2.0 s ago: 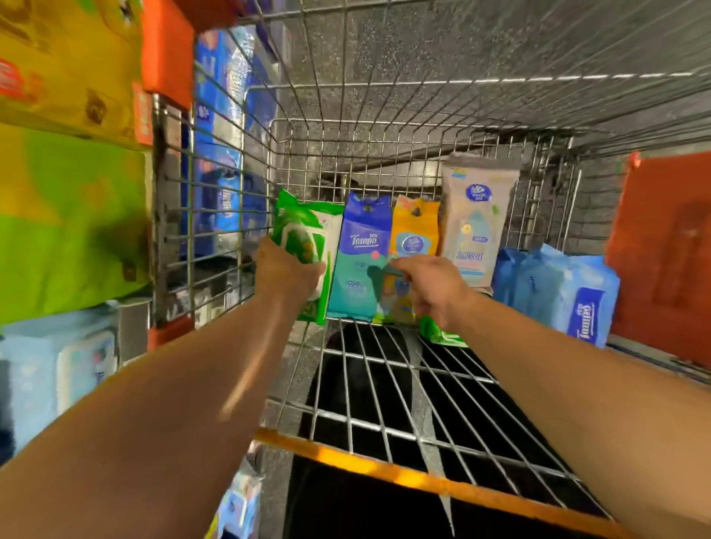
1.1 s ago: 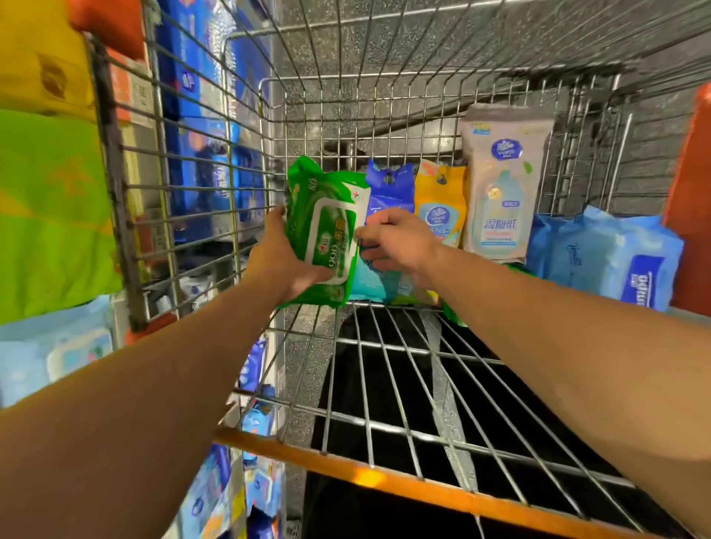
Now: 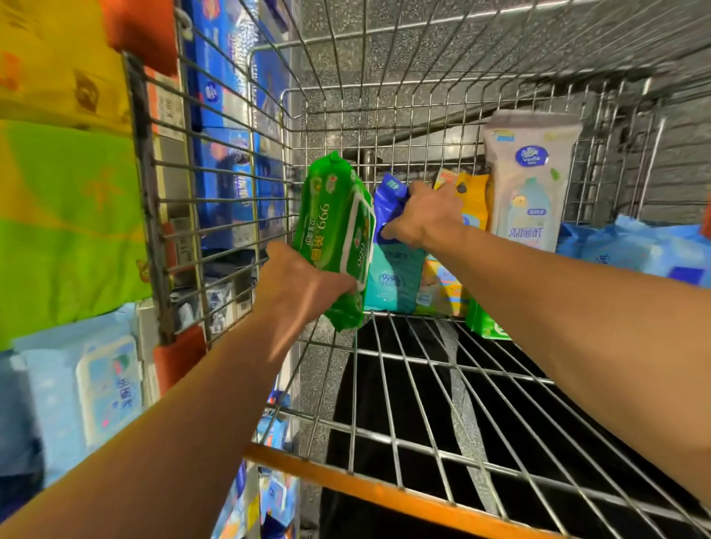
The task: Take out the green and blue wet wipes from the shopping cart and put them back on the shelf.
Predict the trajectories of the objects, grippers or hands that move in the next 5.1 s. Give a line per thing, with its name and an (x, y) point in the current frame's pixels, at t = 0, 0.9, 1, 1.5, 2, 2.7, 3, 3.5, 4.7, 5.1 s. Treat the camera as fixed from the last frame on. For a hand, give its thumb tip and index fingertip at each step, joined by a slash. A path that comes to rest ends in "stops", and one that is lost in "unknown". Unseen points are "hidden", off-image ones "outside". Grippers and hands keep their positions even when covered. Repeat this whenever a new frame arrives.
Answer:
large green wet wipes pack: (336, 239) (343, 165) (339, 161) (343, 181) hidden hidden hidden hidden hidden hidden
blue and teal Tempo wipes pack: (392, 250) (390, 251) (402, 246) (574, 159) hidden hidden hidden hidden hidden hidden
left hand: (358, 279)/(299, 253) (372, 158)/(323, 138) (363, 152)/(319, 133) (335, 194)/(295, 167) unknown
right hand: (377, 234)/(412, 203) (387, 248)/(396, 239) (411, 228)/(405, 227) (670, 35)/(524, 111) unknown

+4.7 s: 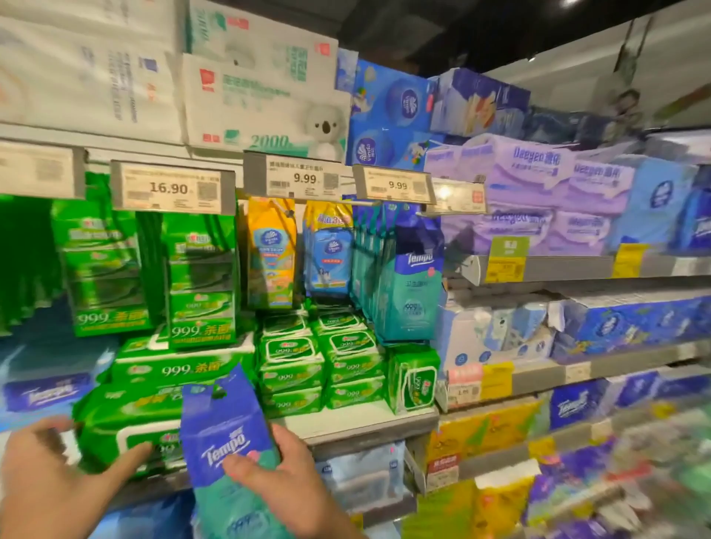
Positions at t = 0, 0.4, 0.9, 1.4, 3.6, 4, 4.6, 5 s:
large green wet wipes pack: (144, 428) (156, 423) (169, 418) stops
blue and teal Tempo wipes pack: (233, 467) (180, 424) outside outside hidden outside outside hidden
left hand: (132, 434)/(73, 416) (134, 354)/(142, 356) outside unknown
right hand: (224, 468)/(229, 444) (165, 411)/(176, 398) outside unknown

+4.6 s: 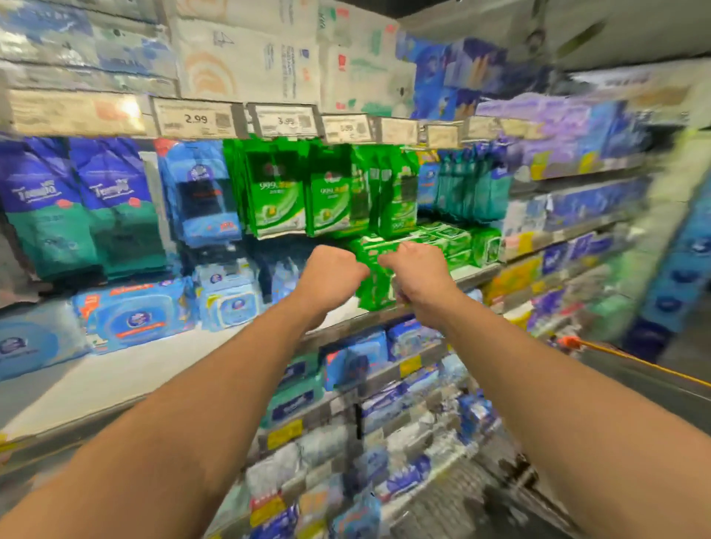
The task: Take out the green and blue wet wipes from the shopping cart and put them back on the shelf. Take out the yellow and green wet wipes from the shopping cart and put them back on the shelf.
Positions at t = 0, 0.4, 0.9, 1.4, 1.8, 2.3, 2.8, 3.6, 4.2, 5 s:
yellow wet wipes pack: hidden (588, 477) (588, 477) (588, 477) (588, 477) (592, 480) (584, 455) (589, 453) (597, 403) (547, 283)
small green wet wipes pack: hidden (623, 517) (623, 517) (623, 517) (623, 517) (623, 517) (623, 514) (632, 481) (643, 434) (610, 285)
left hand: (360, 260)/(362, 262) (632, 367)/(635, 365) (700, 415)/(704, 407) (623, 433)/(616, 427) (612, 476)/(591, 469) (611, 482)/(580, 479) (592, 441)/(582, 451) (591, 433)/(598, 455) (589, 382)/(605, 400) (545, 261)/(546, 271)
right hand: (381, 260)/(386, 265) (699, 360)/outside outside (672, 433)/(678, 433) (639, 485)/(645, 495) (632, 501)/(639, 498) (627, 499)/(639, 510) (635, 472)/(638, 483) (673, 412)/(644, 433) (606, 273)/(600, 279)

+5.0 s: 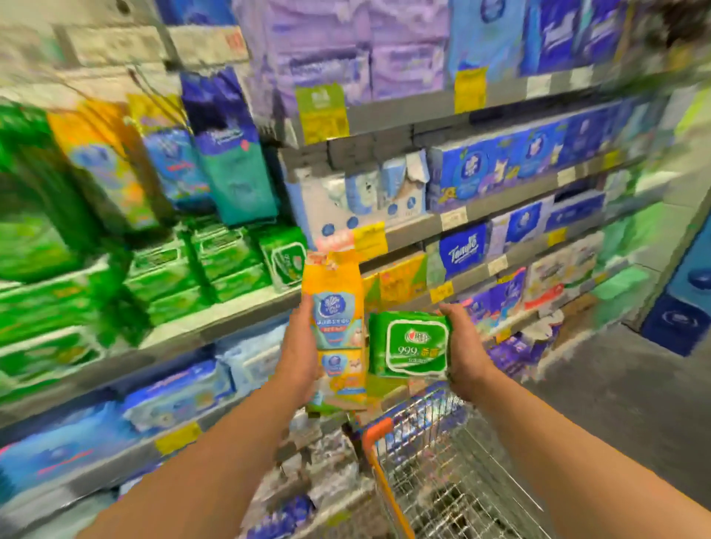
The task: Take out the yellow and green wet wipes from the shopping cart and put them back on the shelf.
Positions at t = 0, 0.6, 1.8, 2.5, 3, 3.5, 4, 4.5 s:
yellow wet wipes pack: (336, 328) (153, 360) (139, 318) (141, 312) (106, 258) (66, 207) (67, 190) (92, 187)
small green wet wipes pack: (410, 345) (251, 343) (226, 286) stops
left hand: (312, 296)/(339, 306) (101, 329)/(157, 326) (103, 287)/(141, 296) (108, 277)/(150, 288) (72, 222)/(111, 233) (1, 127)/(34, 148) (1, 114)/(22, 116) (21, 127)/(24, 134)
right hand: (436, 308)/(412, 326) (269, 293)/(248, 310) (219, 290)/(246, 252) (213, 272)/(217, 270) (86, 181)/(83, 191) (36, 120)/(34, 127) (23, 97)/(56, 121) (66, 107)/(67, 112)

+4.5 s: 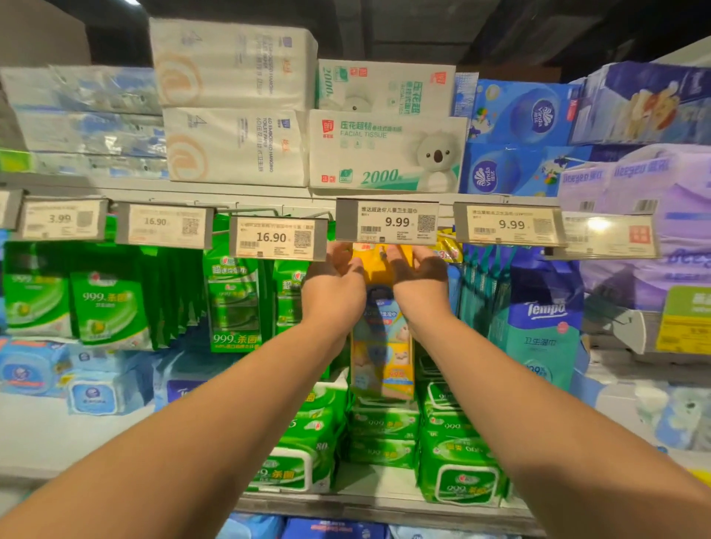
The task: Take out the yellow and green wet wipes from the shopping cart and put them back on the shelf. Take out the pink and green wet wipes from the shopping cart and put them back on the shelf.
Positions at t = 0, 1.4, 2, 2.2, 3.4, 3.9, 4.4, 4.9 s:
yellow wet wipes pack: (382, 322) (374, 300) stops
left hand: (356, 258)/(356, 264) outside outside outside unknown
right hand: (391, 245)/(387, 247) outside unknown

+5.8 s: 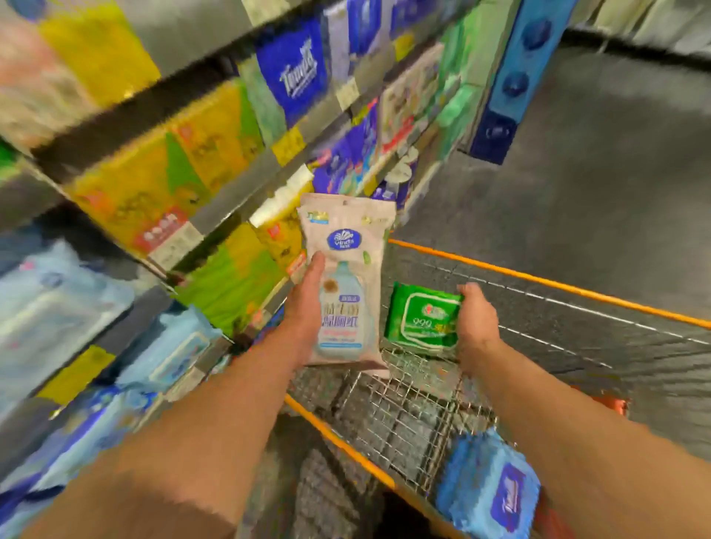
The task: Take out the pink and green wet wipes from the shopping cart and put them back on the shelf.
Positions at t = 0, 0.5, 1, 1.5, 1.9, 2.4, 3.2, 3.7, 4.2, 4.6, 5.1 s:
pink Vinda wet wipes pack: (344, 280) outside outside hidden hidden hidden hidden hidden hidden hidden hidden
small green wet wipes pack: (424, 320) (203, 301) outside hidden outside outside hidden hidden hidden hidden hidden
left hand: (321, 257)/(349, 276) outside outside unknown
right hand: (460, 289)/(448, 303) (238, 211)/(222, 250) outside unknown

